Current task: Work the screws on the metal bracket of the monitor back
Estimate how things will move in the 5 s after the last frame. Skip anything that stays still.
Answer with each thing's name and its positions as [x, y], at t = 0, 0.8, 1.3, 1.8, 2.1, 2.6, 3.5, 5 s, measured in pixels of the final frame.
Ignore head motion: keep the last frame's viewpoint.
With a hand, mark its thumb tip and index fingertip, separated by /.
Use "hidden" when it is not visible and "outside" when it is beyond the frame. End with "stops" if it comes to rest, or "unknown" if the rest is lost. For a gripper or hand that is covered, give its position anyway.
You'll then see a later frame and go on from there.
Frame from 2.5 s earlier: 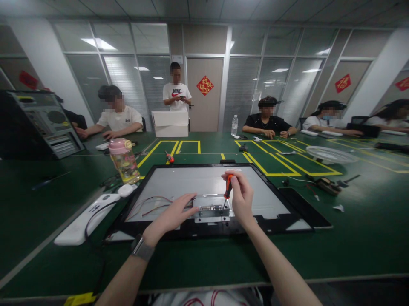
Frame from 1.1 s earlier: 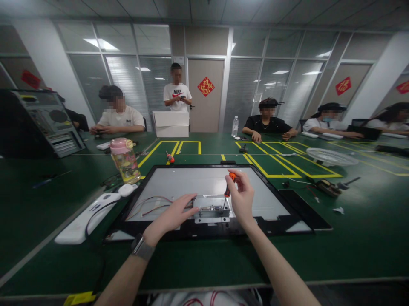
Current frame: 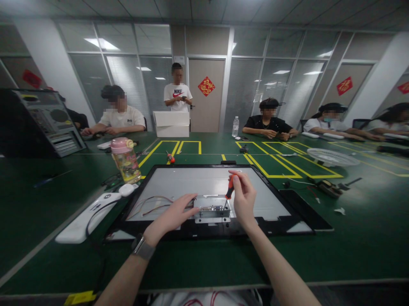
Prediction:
right hand: [235, 176]/[228, 173] [232, 177]/[228, 174] [237, 176]/[229, 171] [233, 178]/[227, 174] [231, 179]/[227, 174] [234, 183]/[230, 178] [232, 184]/[227, 175] [238, 184]/[234, 178]

